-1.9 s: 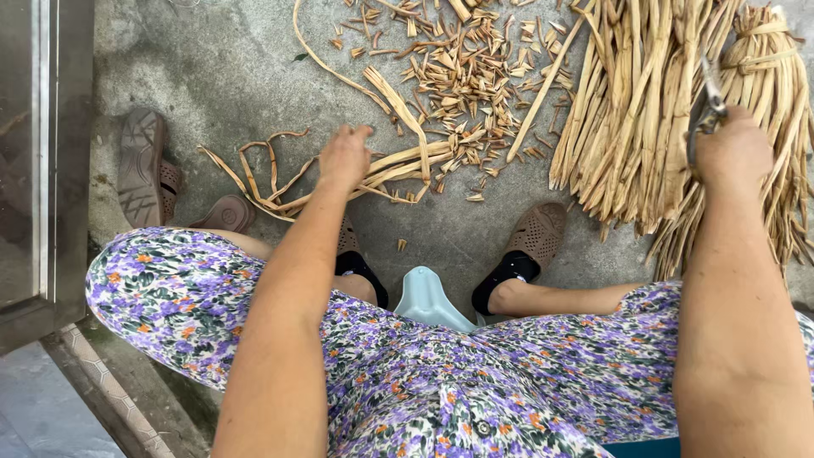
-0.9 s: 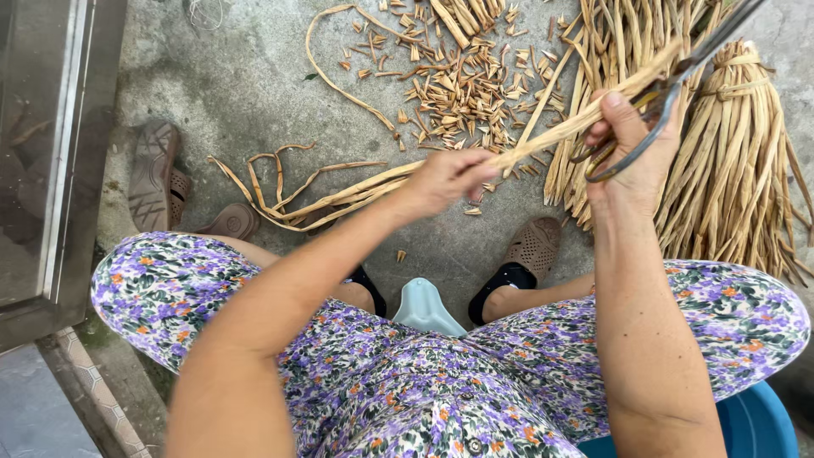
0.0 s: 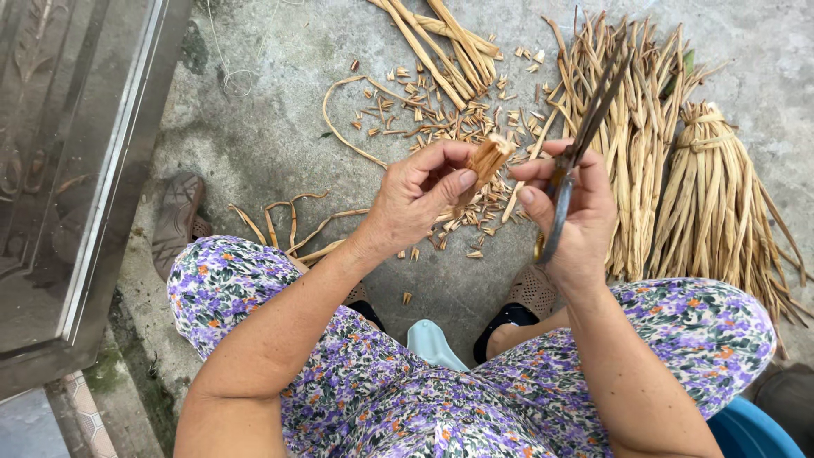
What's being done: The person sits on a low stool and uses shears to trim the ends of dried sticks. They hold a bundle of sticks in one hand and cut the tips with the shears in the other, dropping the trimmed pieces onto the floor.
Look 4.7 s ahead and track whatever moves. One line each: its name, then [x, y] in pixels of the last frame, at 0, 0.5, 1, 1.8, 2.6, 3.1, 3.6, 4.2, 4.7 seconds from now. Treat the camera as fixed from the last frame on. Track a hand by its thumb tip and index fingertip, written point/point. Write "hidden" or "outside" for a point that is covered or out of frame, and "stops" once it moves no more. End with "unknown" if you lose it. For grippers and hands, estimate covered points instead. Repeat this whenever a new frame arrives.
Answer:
large metal shears: [570, 155] [576, 164] [561, 173] [556, 160] [503, 189] [537, 180] [500, 193] [496, 192] [613, 159]
small bunch of long dried sticks: [480, 168] [501, 192] [491, 206] [481, 200] [468, 189] [458, 191] [455, 202] [450, 195] [315, 144]
left hand: [471, 177]/[483, 160] [500, 211]/[497, 184] [489, 207]/[493, 194] [494, 204]/[482, 185] [475, 176]/[457, 168] [475, 179]/[466, 164] [466, 169]/[460, 162] [460, 159]/[460, 156] [392, 104]/[383, 99]
right hand: [518, 189]/[547, 150] [512, 197]/[552, 152] [504, 205]/[541, 162] [502, 197]/[534, 151] [475, 224]/[488, 177] [493, 208]/[514, 163] [468, 230]/[499, 170] [468, 220]/[491, 183] [590, 166]/[578, 160]

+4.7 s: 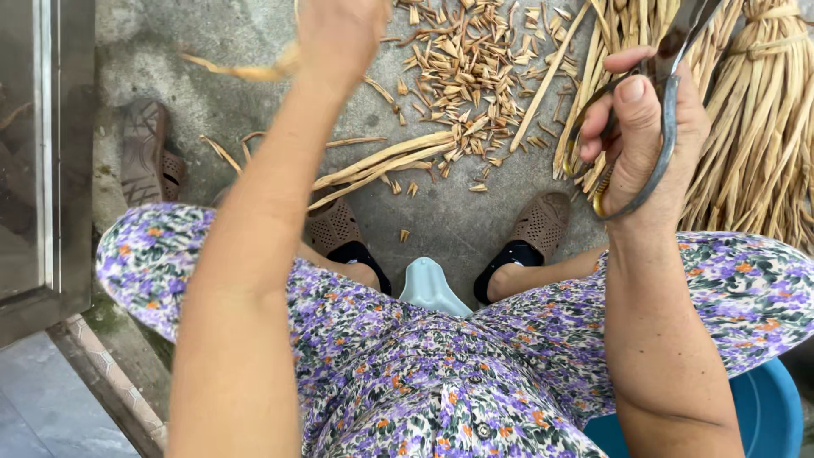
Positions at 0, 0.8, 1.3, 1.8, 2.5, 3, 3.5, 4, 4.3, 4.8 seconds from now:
large metal shears: [664, 76] [636, 54] [580, 35] [682, 41] [655, 51] [621, 67] [598, 83] [517, 117] [511, 117] [577, 79]
small bunch of long dried sticks: [290, 61] [412, 47] [427, 23] [353, 18] [415, 118] [471, 148] [473, 127] [451, 127] [451, 120] [394, 66]
left hand: [381, 3]/outside [447, 7]/[448, 8] outside outside [442, 125]/[439, 119] [492, 143]/[504, 128] [501, 132]/[493, 109] [469, 104]/[473, 94] [472, 104]/[476, 94] [388, 34]/[400, 25]
right hand: [633, 88]/[616, 79] [565, 83]/[592, 54] [515, 77]/[539, 48] [612, 65]/[635, 38] [590, 83]/[609, 56] [530, 117]/[582, 58] [515, 134]/[565, 69] [470, 168]/[526, 91] [465, 168]/[515, 98] [525, 121]/[544, 93]

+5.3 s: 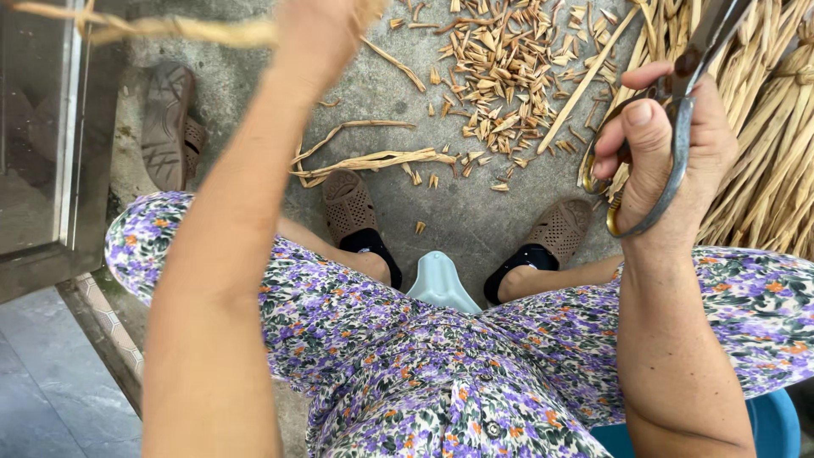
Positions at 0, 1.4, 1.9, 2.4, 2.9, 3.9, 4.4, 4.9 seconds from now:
large metal shears: [682, 79] [639, 93] [584, 104] [531, 127] [534, 127] [527, 132] [592, 106] [652, 96]
small bunch of long dried sticks: [261, 32] [487, 157] [473, 117] [458, 115] [454, 105] [458, 107] [420, 65] hidden
left hand: [378, 46]/[368, 47] [513, 166]/[521, 135] [495, 111]/[498, 93] [480, 95]/[492, 76] [491, 115]/[489, 92] [488, 116]/[485, 86] [434, 44]/[444, 23] unknown
right hand: [637, 98]/[633, 92] [543, 142]/[597, 78] [522, 151]/[573, 82] [485, 175]/[540, 102] [485, 178]/[544, 103] [479, 183]/[530, 113] [539, 136]/[560, 106] [606, 113]/[610, 106]

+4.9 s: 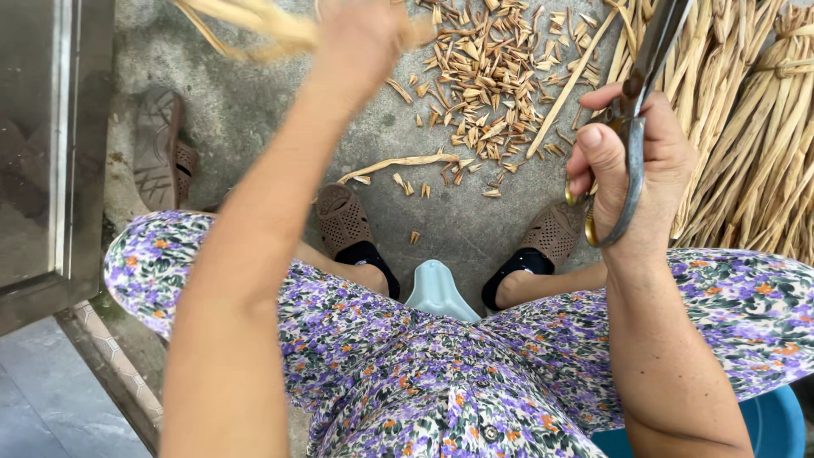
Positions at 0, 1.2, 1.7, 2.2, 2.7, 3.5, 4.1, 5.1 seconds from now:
large metal shears: [632, 102] [524, 137] [514, 143] [531, 137] [600, 117] [598, 128] [603, 96] [540, 123]
small bunch of long dried sticks: hidden [425, 105] [443, 125] [419, 102] outside [354, 82] outside outside
right hand: [588, 121]/[593, 113] [482, 189]/[528, 112] [471, 198]/[516, 125] [492, 173]/[515, 128] [560, 145]/[570, 120] [560, 149]/[570, 128] [567, 113]/[566, 96] [513, 136]/[511, 124]

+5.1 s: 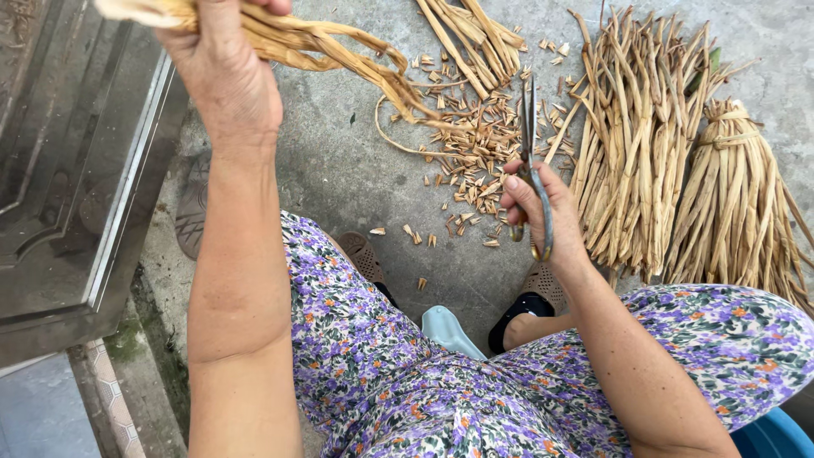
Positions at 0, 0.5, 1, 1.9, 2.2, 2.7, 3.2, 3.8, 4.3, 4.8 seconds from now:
large metal shears: [528, 172] [453, 246] [462, 246] [481, 268] [481, 267] [479, 266] [479, 266] [482, 269] [481, 268] [465, 245]
small bunch of long dried sticks: [280, 38] [276, 75] [270, 87] [191, 52] [397, 170] [500, 202] [408, 186] [390, 111] [401, 114] [374, 102]
left hand: outside [191, 0]/[221, 18] [134, 19]/[197, 52] [30, 26]/[112, 39] [439, 192]/[443, 175] [437, 234]/[454, 184] [432, 108]/[441, 121] [410, 95]/[446, 120] [425, 105]/[453, 113] [375, 66]/[418, 85]
right hand: [506, 181]/[504, 174] [439, 267]/[452, 241] [456, 257]/[467, 236] [478, 267]/[483, 251] [474, 180]/[412, 190] [486, 185]/[478, 182] [398, 249]/[404, 251] [481, 265]/[495, 251] [491, 262]/[500, 250] [462, 255]/[470, 244]

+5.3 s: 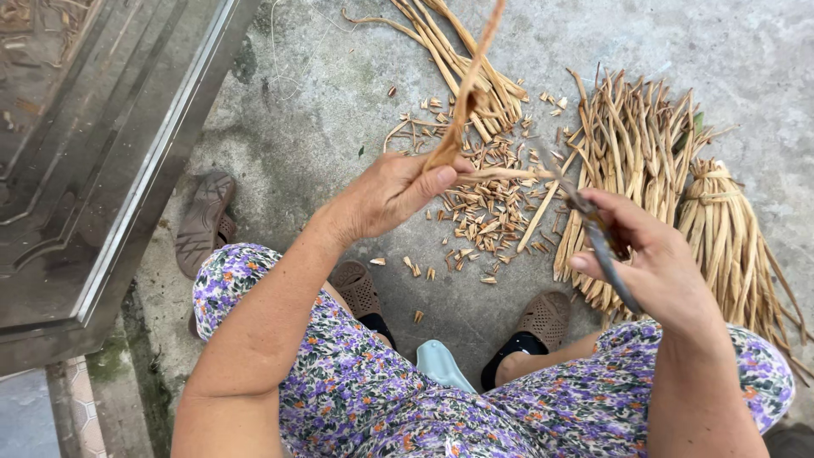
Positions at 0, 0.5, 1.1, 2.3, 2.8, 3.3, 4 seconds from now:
large metal shears: [586, 210] [550, 219] [578, 211] [540, 214] [541, 217] [556, 224] [562, 192]
small bunch of long dried sticks: [439, 163] [456, 190] [421, 168] [439, 200] [441, 205] [345, 143] [351, 153]
left hand: [451, 174]/[469, 169] [471, 211]/[478, 190] [437, 181]/[452, 173] [447, 217]/[461, 209] [447, 223]/[458, 216] [362, 123]/[390, 131] [374, 119]/[402, 140]
right hand: [568, 269]/[578, 201] [544, 271]/[553, 213] [580, 253]/[556, 220] [539, 244]/[519, 240] [534, 247]/[522, 226] [546, 252]/[527, 232] [531, 218]/[531, 202]

